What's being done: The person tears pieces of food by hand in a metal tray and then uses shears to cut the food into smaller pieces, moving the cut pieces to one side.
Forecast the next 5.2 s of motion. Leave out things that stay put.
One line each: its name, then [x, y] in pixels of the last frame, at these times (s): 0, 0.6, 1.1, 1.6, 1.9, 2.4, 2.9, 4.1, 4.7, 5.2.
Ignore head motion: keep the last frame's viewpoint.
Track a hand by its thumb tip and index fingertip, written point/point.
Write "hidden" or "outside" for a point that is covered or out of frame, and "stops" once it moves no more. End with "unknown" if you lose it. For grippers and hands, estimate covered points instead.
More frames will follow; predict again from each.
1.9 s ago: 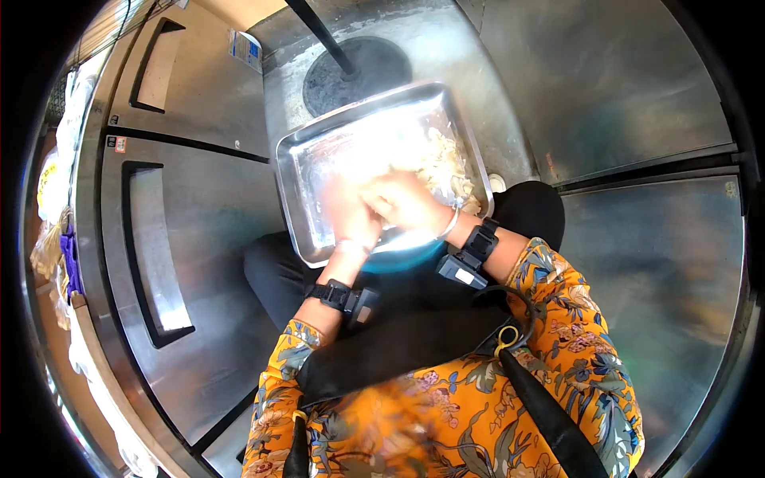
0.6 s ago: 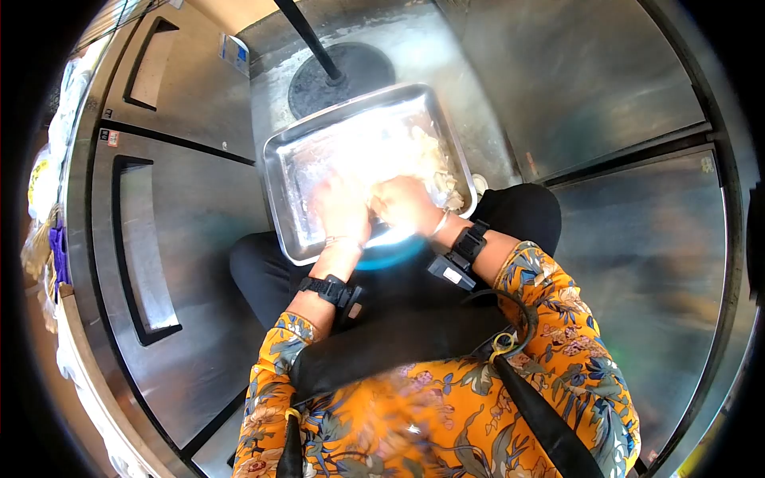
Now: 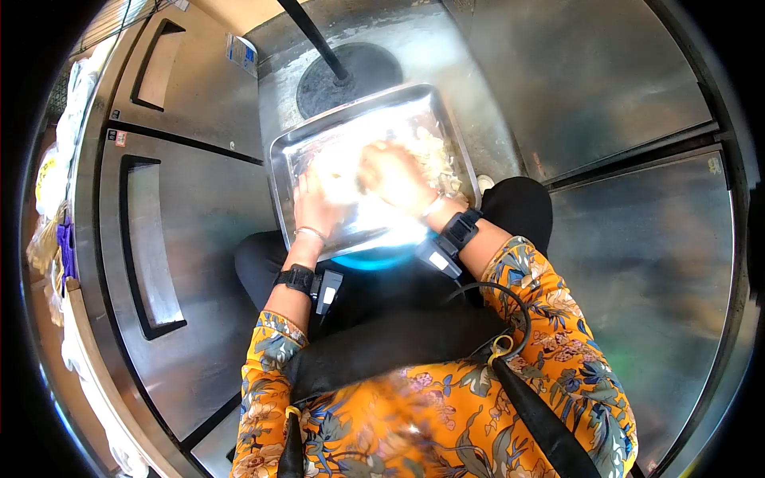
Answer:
left hand: [339, 201]/[316, 157] [341, 202]/[324, 155] [341, 203]/[329, 157] [341, 204]/[330, 155] [341, 203]/[325, 156] [341, 198]/[320, 154] [337, 202]/[330, 152] [345, 194]/[320, 153] [346, 207]/[343, 153] [351, 184]/[344, 167]
right hand: [364, 171]/[364, 161] [349, 184]/[349, 177] [353, 166]/[351, 156] [359, 171]/[357, 164] [358, 175]/[355, 172] [378, 154]/[372, 145] [367, 167]/[367, 162] [376, 156]/[374, 154] [351, 168]/[354, 162] [359, 154]/[357, 155]

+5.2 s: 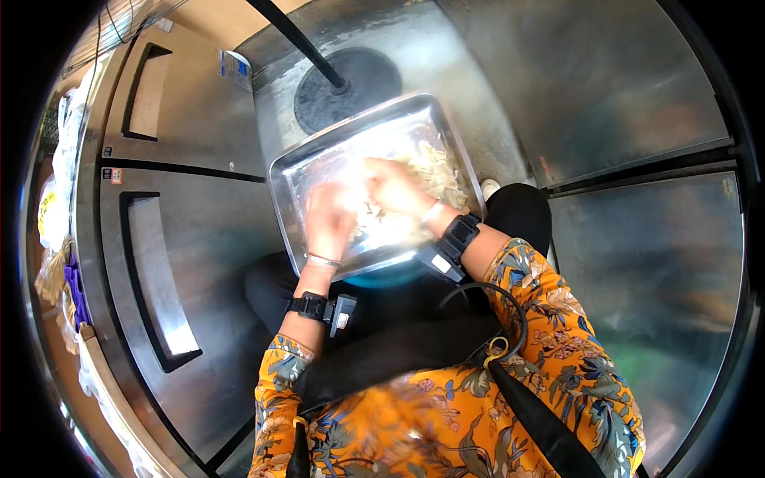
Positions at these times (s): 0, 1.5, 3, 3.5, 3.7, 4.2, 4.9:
pile of pale food strips: [356, 191] [357, 200] [358, 192] [341, 191] [333, 194] [331, 199] [324, 203]
left hand: [354, 208]/[346, 191] [345, 209]/[335, 199] [350, 206]/[345, 199] [331, 233]/[331, 231] [324, 223]/[315, 224] [326, 229]/[321, 218] [312, 214]/[312, 211]
right hand: [361, 177]/[359, 177] [364, 177]/[363, 179] [365, 182]/[361, 178] [369, 183]/[369, 187] [362, 188]/[363, 191] [355, 215]/[359, 206] [346, 228]/[342, 220]

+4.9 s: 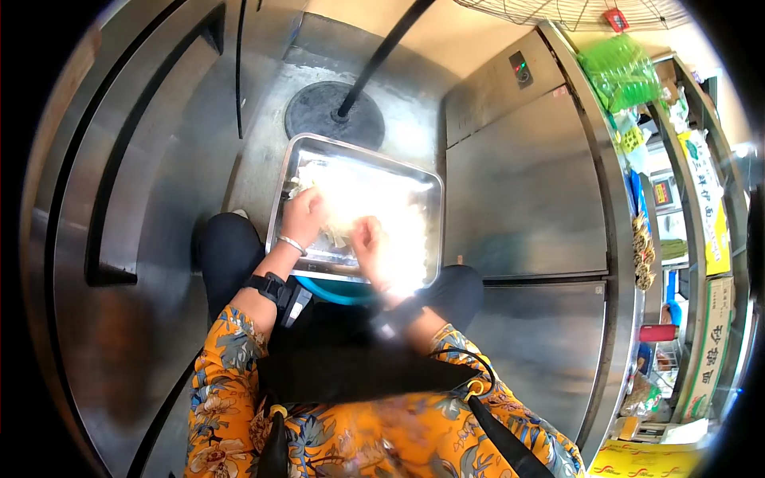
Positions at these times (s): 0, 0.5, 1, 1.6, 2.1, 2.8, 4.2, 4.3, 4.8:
left hand: [324, 205]/[323, 202] [312, 194]/[308, 170] [329, 221]/[308, 188] [338, 226]/[320, 191] [332, 222]/[320, 192] [330, 212]/[313, 193] [325, 201]/[319, 191] [325, 199]/[318, 192] [318, 193]/[317, 193]
right hand: [354, 235]/[356, 226] [345, 232]/[342, 223] [355, 235]/[356, 228] [358, 230]/[360, 222] [350, 244]/[351, 244] [347, 222]/[348, 209] [359, 222]/[367, 217] [361, 223]/[370, 219] [347, 225]/[345, 214]

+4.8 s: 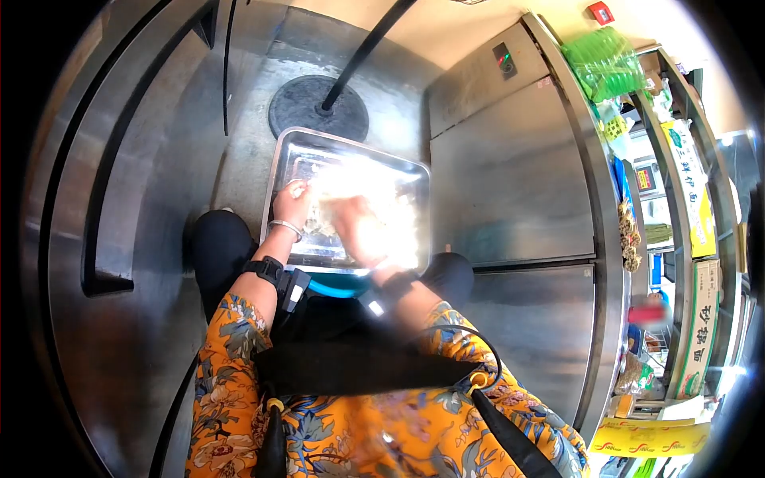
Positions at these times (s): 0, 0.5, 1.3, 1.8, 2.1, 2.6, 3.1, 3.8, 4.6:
left hand: [309, 187]/[308, 187] [332, 207]/[315, 183] [343, 198]/[331, 193] [339, 207]/[331, 195] [336, 201]/[322, 181] [339, 203]/[322, 179] [336, 200]/[324, 183] [325, 182]/[324, 178] [343, 202]/[337, 179]
right hand: [341, 218]/[339, 206] [334, 211]/[336, 211] [342, 216]/[341, 210] [339, 217]/[344, 215] [351, 209]/[354, 206] [327, 190]/[333, 187] [338, 184]/[340, 182] [352, 225]/[355, 194] [356, 197]/[367, 179]

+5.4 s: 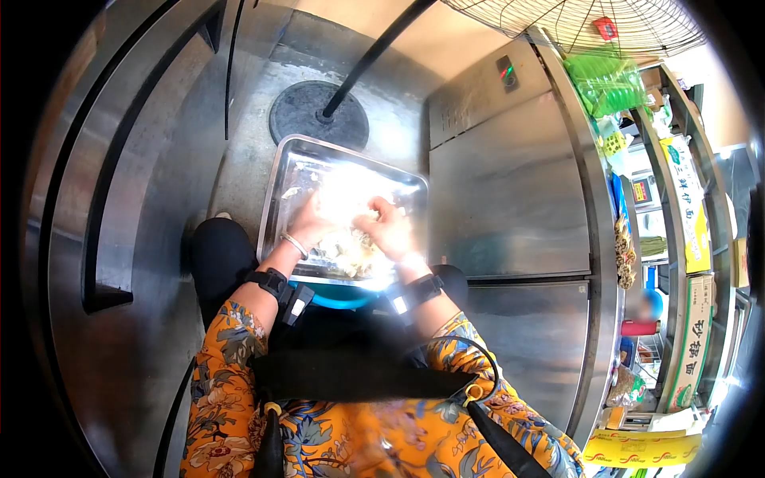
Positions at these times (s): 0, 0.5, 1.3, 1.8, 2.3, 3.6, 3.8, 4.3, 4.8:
pile of pale food strips: [345, 208] [347, 215] [347, 214] [343, 214] [347, 218] [353, 224] [356, 227] stops
left hand: [345, 222]/[342, 188] [345, 228]/[345, 194] [341, 224]/[347, 194] [333, 207]/[331, 187] [333, 214]/[330, 190] [353, 239]/[350, 194] [346, 258]/[346, 198] [345, 249]/[349, 201] [343, 250]/[353, 206]
right hand: [360, 220]/[369, 210] [359, 227]/[367, 209] [369, 218]/[371, 207] [370, 210]/[366, 215] [401, 201]/[401, 202] [370, 217]/[371, 216] [372, 220]/[372, 223] [359, 225]/[371, 218] [364, 223]/[371, 220]

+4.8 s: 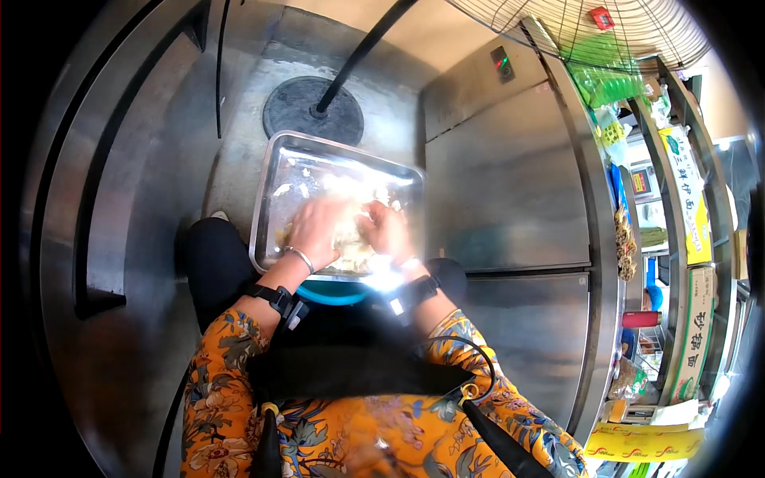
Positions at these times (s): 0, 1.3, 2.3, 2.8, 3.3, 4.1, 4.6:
pile of pale food strips: [353, 227] [371, 225] [363, 228] [367, 230] [366, 225] [368, 229] [359, 221]
left hand: [337, 246]/[346, 202] [358, 247]/[372, 224] [359, 238]/[370, 224] [358, 230]/[360, 223] [343, 224]/[344, 218] [356, 222]/[358, 222] [336, 232]/[336, 211]
right hand: [358, 218]/[365, 215] [367, 223]/[363, 214] [364, 225]/[360, 216] [370, 223]/[370, 214] [377, 231]/[374, 228] [374, 237]/[373, 237] [374, 225]/[375, 217]

